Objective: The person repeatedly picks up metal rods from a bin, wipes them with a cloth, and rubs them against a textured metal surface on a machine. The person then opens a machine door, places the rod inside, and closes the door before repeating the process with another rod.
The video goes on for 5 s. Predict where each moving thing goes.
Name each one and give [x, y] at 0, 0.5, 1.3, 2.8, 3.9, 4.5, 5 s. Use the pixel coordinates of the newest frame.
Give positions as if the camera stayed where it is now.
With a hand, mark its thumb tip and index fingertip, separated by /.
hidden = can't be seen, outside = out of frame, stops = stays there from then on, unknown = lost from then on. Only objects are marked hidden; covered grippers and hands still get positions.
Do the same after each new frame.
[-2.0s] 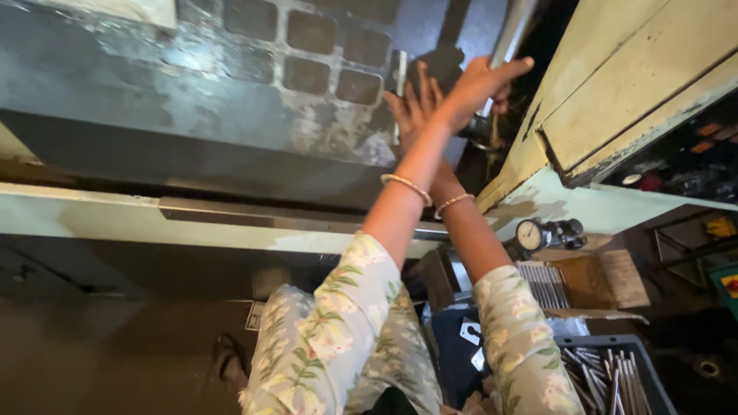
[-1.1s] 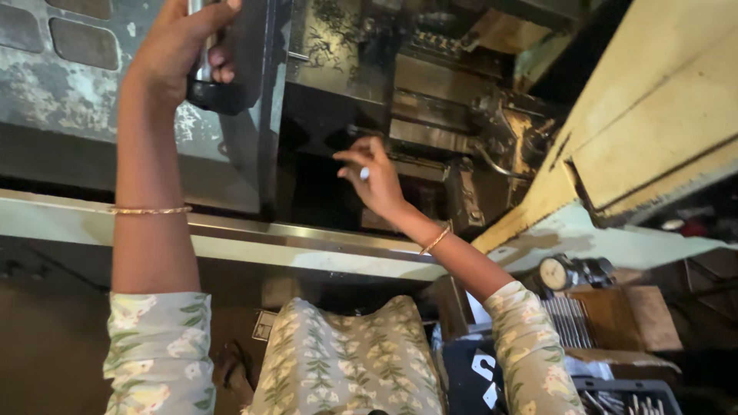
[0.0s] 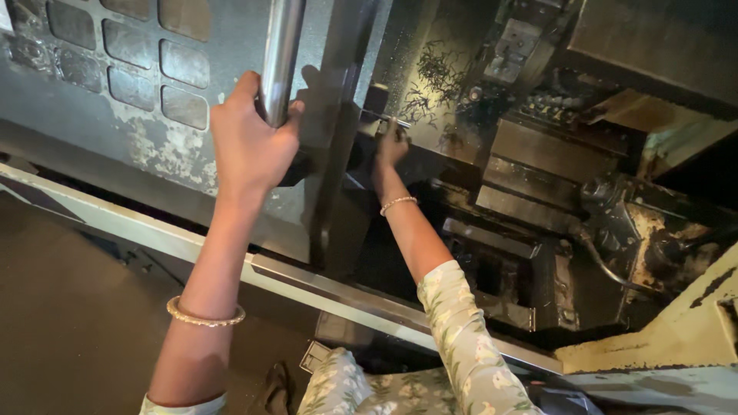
grey sliding machine door with handle: [156, 138] [156, 141] [153, 151] [139, 164] [135, 155] [146, 142] [155, 142]
steel rod: [389, 148] [395, 117] [390, 118] [386, 122] stops
steel rod: [397, 122] [420, 125] [411, 113] [402, 133] [386, 136] [383, 132] [389, 131]
left hand: [296, 104]/[269, 107] [293, 103]/[266, 106] [304, 110]/[273, 113] [295, 119]/[266, 119] [288, 114]/[256, 122] [292, 111]/[260, 119] [299, 110]/[268, 116]
right hand: [399, 114]/[395, 121] [425, 116]/[418, 114] [410, 113]/[403, 112] [397, 135]/[398, 127] [383, 142]/[385, 133] [381, 140]/[377, 137] [386, 137]/[395, 127]

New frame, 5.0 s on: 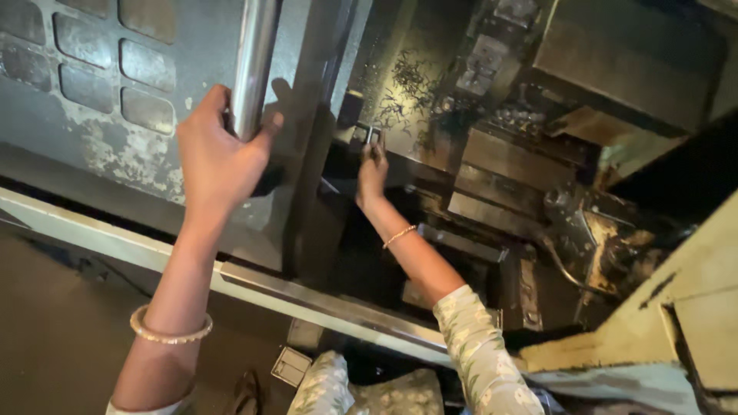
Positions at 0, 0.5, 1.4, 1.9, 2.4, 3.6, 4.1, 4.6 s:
grey sliding machine door with handle: [121, 144] [108, 156] [125, 173] [195, 164] [287, 215] [442, 278] [454, 289] [407, 302]
steel rod: [369, 137] [388, 135] [379, 268] outside outside outside outside outside
left hand: [276, 115]/[244, 121] [281, 133]/[250, 130] [290, 128]/[281, 132] [278, 125]/[261, 102] [469, 193]/[442, 176] [678, 324]/[652, 283] [701, 325]/[685, 273] [664, 319]/[644, 284]
right hand: [368, 143]/[376, 133] [376, 131]/[380, 133] [390, 277]/[382, 264] outside outside outside outside outside

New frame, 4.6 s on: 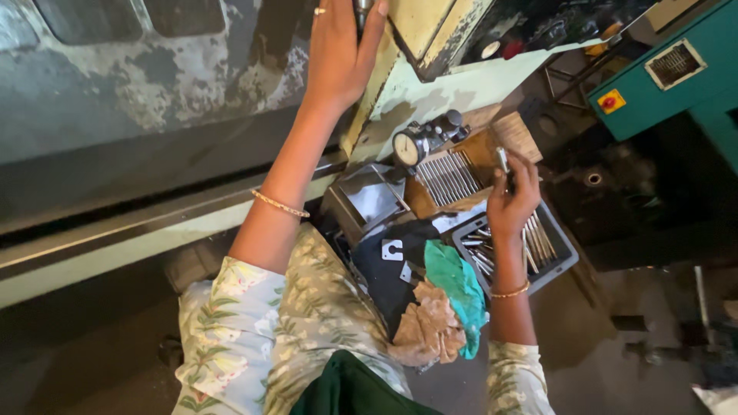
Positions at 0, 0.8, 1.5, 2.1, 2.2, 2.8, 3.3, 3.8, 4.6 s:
steel rod: [504, 164] [514, 194] [478, 240] [405, 191] [397, 187] [388, 189] [388, 184] [388, 178] [390, 174]
left hand: [381, 7]/outside [369, 43]/outside [364, 44]/outside [362, 46]/[349, 2] [361, 47]/[350, 1] [362, 46]/[349, 6] stops
right hand: [500, 173]/[505, 158] [505, 201]/[511, 191] [477, 247]/[482, 238] [393, 200]/[397, 188] [386, 194]/[390, 183] [374, 201]/[377, 191] [376, 198]/[376, 188] [377, 191]/[378, 182] [379, 187]/[381, 177]

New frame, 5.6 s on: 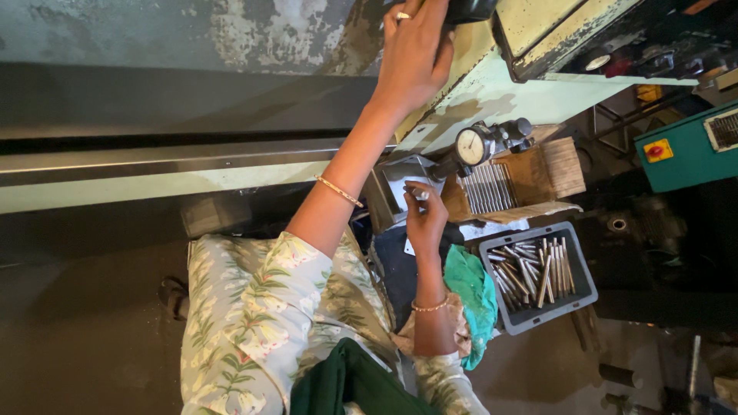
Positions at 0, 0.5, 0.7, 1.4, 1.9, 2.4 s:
steel rod: [419, 194] [433, 209] [446, 215] [480, 243] [472, 236] [450, 231]
left hand: [448, 37]/outside [447, 33]/[446, 9] unknown
right hand: [408, 194]/[410, 186] [421, 205]/[428, 196] [448, 210]/[442, 208] [479, 241]/[475, 231] [465, 242]/[473, 230] [447, 245]/[457, 239]

